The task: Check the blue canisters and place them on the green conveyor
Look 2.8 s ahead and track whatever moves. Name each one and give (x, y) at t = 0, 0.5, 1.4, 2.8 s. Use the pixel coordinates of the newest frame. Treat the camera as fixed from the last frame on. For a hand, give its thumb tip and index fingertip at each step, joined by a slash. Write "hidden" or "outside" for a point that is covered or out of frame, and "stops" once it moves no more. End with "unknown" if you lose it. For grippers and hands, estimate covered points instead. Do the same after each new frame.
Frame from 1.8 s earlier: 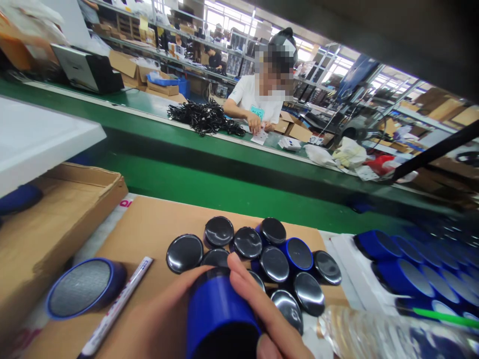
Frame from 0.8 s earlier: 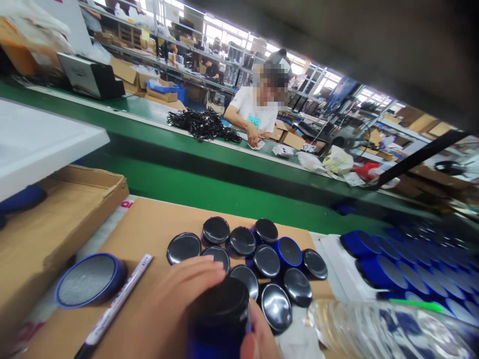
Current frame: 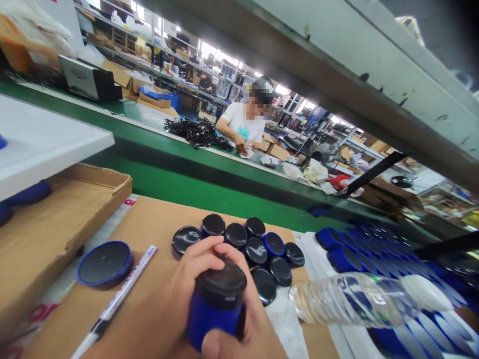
blue canister with black top: (217, 304) (214, 307) (205, 268) (220, 191)
left hand: (203, 266)/(221, 257) (201, 273)/(222, 265) (167, 238)/(200, 230) (181, 251)/(195, 226)
right hand: (204, 350)/(219, 249) (244, 289)/(219, 258) (196, 283)/(207, 242) (210, 211)/(217, 198)

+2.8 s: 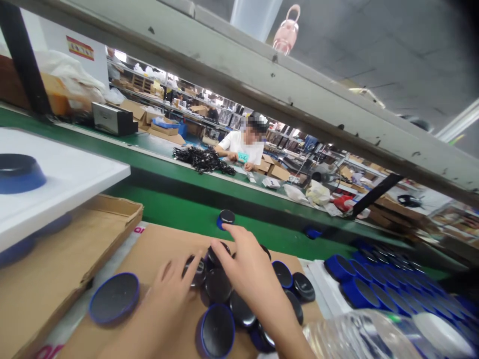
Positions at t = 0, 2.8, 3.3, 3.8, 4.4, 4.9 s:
blue canister with black top: (195, 271) (221, 294) (230, 302) (238, 300) (248, 223) (246, 217)
right hand: (217, 240)/(223, 227) (224, 310)/(228, 263) (240, 304)/(223, 274) (248, 325)/(224, 279) (239, 225)/(251, 217) (238, 217)/(244, 205)

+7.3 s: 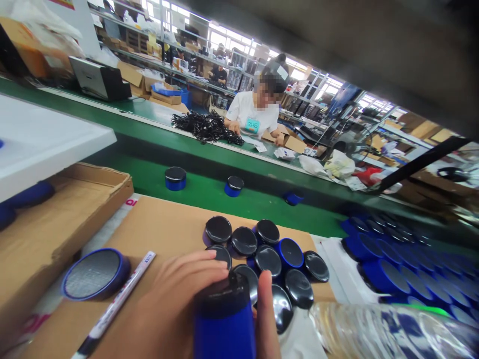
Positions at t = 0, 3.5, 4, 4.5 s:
blue canister with black top: (224, 321) (235, 183) stops
blue canister with black top: (219, 259) (195, 280) (201, 289) (183, 269)
left hand: (210, 305)/(228, 280) (167, 268)/(177, 243) (175, 262)/(205, 248) (188, 283)/(182, 235)
right hand: (233, 291)/(218, 268) (192, 264)/(182, 226) (218, 232)/(174, 241) (171, 306)/(170, 272)

